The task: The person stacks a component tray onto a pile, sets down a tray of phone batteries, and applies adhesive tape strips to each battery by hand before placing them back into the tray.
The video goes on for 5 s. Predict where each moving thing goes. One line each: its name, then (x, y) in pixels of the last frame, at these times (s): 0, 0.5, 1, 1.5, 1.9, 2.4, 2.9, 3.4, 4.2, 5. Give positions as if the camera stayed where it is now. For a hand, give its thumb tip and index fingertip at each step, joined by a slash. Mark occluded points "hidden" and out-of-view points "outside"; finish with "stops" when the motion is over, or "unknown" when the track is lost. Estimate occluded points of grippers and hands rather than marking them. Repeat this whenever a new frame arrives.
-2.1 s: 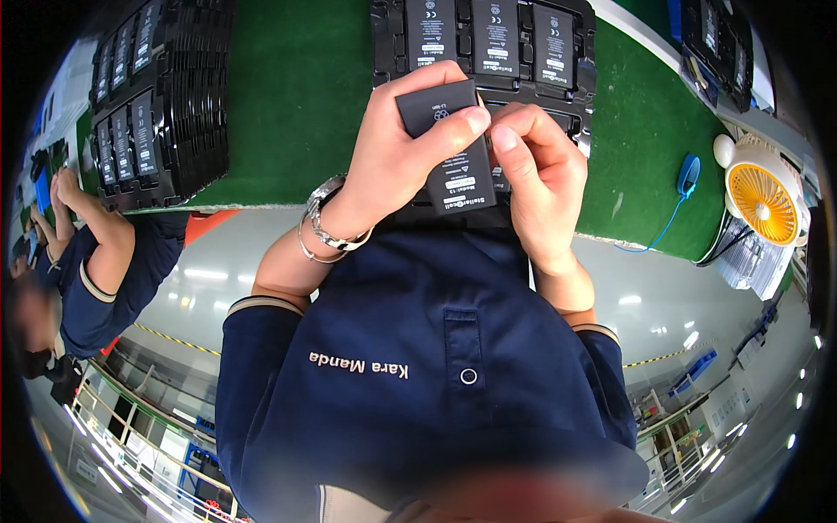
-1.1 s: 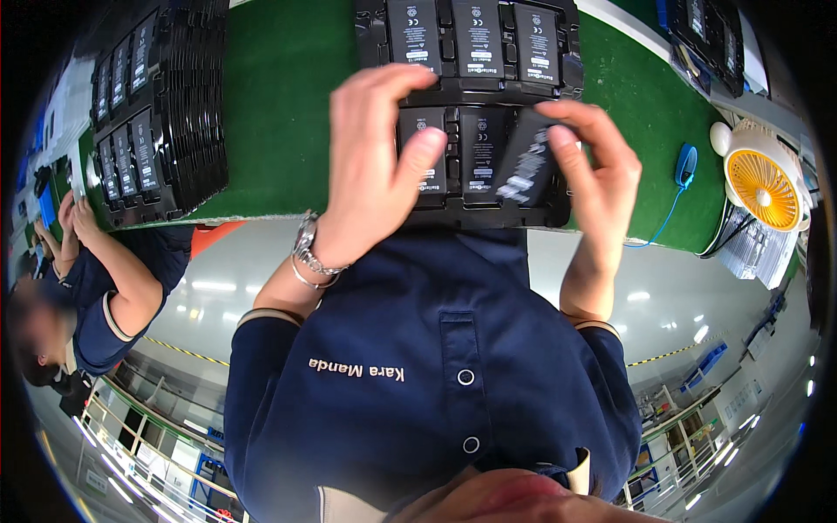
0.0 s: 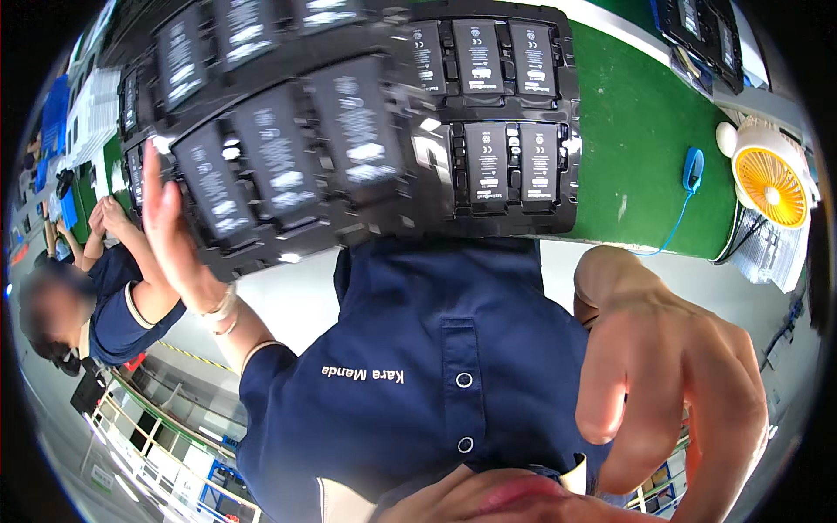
black plastic battery tray: (272, 85) (162, 127) (164, 129) (152, 130) stops
black phone battery: (356, 126) (188, 153) (191, 165) (183, 167) (170, 169) stops
black phone battery: (426, 58) (426, 58) (426, 58) (414, 60) (445, 37) (403, 122) (407, 139) (412, 147) (418, 154) (430, 157)
left hand: (172, 189)/(163, 140) (117, 193)/(114, 174) (124, 171)/(119, 158) (173, 158)/(186, 124) (371, 68)/(438, 84) (397, 72)/(421, 91) (421, 93)/(424, 107) (431, 107)/(425, 117) (439, 118)/(432, 127) (446, 102)/(446, 119)
right hand: (690, 494)/(686, 507) (681, 322)/(638, 308) (444, 127)/(436, 138) (433, 83)/(419, 48) (439, 81)/(428, 55) (464, 144)/(455, 106) (457, 155)/(447, 126) (462, 131)/(464, 124) (455, 133)/(458, 145) (455, 132)/(464, 143)

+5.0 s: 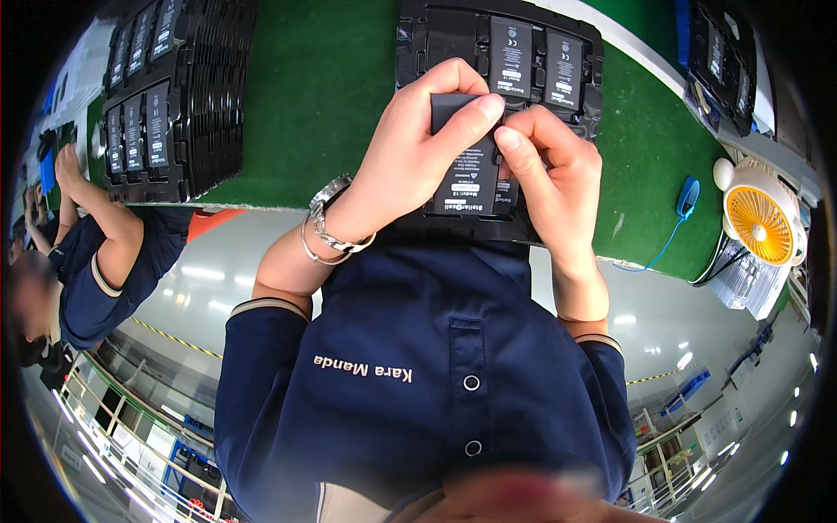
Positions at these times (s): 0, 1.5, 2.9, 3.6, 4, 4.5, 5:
black phone battery: (464, 156) (451, 43) stops
black phone battery: (510, 58) (457, 103) (466, 143) (529, 119) (528, 91) (519, 76) (517, 67)
black phone battery: (564, 71) (564, 71) (564, 71) (564, 71) (566, 66) (568, 61) (608, 60)
left hand: (494, 102)/(485, 118) (484, 68)/(485, 66) (500, 112)/(494, 114) (553, 109)/(540, 111) (541, 64)/(533, 57) (533, 59)/(531, 29) (542, 61)/(535, 16)
right hand: (493, 134)/(496, 146) (509, 136)/(509, 101) (514, 130)/(503, 142) (556, 123)/(552, 136) (567, 94)/(571, 57) (587, 93)/(582, 59) (621, 85)/(619, 62)

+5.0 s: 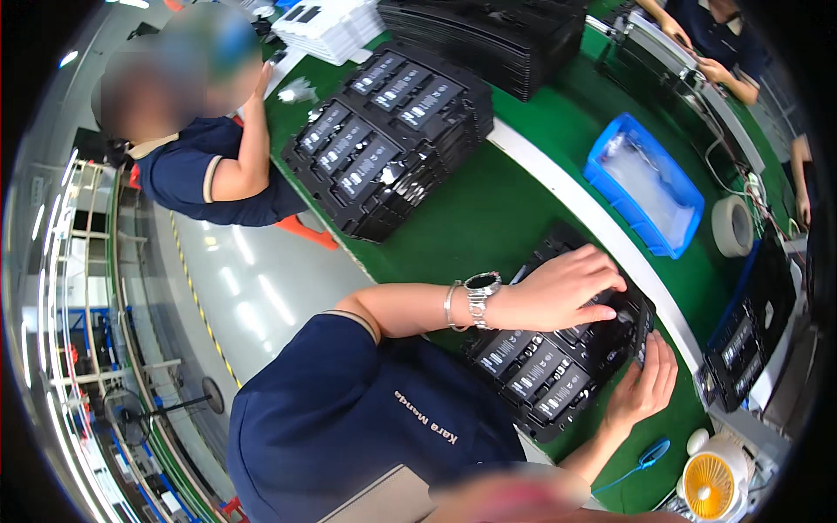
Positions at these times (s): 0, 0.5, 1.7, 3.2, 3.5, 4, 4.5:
black phone battery: (643, 335) (557, 343) (539, 362) (528, 360) (537, 373) (613, 331) (613, 331)
left hand: (605, 317)/(620, 286) (585, 322)/(583, 329) (569, 349)/(555, 350) (565, 342)/(556, 346) (564, 347)/(559, 341) (540, 289)/(544, 291) (532, 279)/(543, 268)
right hand: (645, 353)/(653, 337) (584, 379)/(598, 353) (565, 375)/(563, 366) (553, 359)/(546, 364) (554, 364)/(570, 339) (645, 322)/(653, 309) (502, 364)/(511, 347)

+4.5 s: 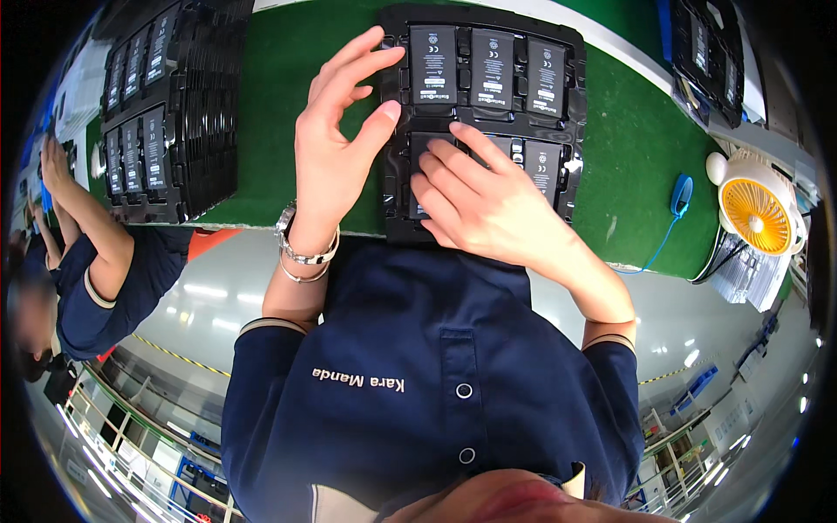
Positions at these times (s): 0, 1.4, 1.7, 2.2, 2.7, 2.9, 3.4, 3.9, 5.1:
black phone battery: (425, 173) (423, 145) (436, 155) (447, 173) (443, 190) (431, 183) hidden hidden hidden
black phone battery: (489, 199) (489, 199) (489, 199) (489, 199) (489, 199) (489, 183) (487, 149) (430, 157) (441, 168)
left hand: (388, 85)/(392, 64) (455, 113)/(446, 114) (468, 119)/(456, 122) (464, 117)/(469, 132) (471, 145)/(459, 152) (440, 150)/(425, 146) (440, 110)/(489, 153) (449, 112)/(451, 109) (469, 138)/(456, 141)
right hand: (443, 201)/(436, 176) (477, 165)/(475, 136) (489, 136)/(475, 140) (496, 138)/(479, 156) (476, 180)/(480, 180) (493, 206)/(494, 160) (508, 196)/(502, 174) (478, 177)/(476, 145) (477, 159)/(489, 153)

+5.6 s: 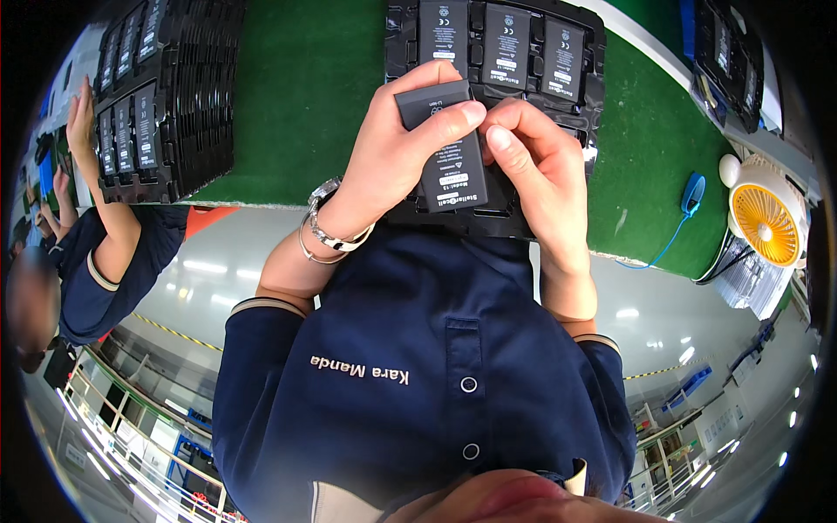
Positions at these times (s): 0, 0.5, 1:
black phone battery: (445, 146) (446, 154) (456, 174)
left hand: (477, 113)/(465, 117) (480, 119)/(469, 124) (489, 120)/(481, 134)
right hand: (487, 129)/(482, 139) (486, 140)/(485, 148) (489, 150)/(486, 171)

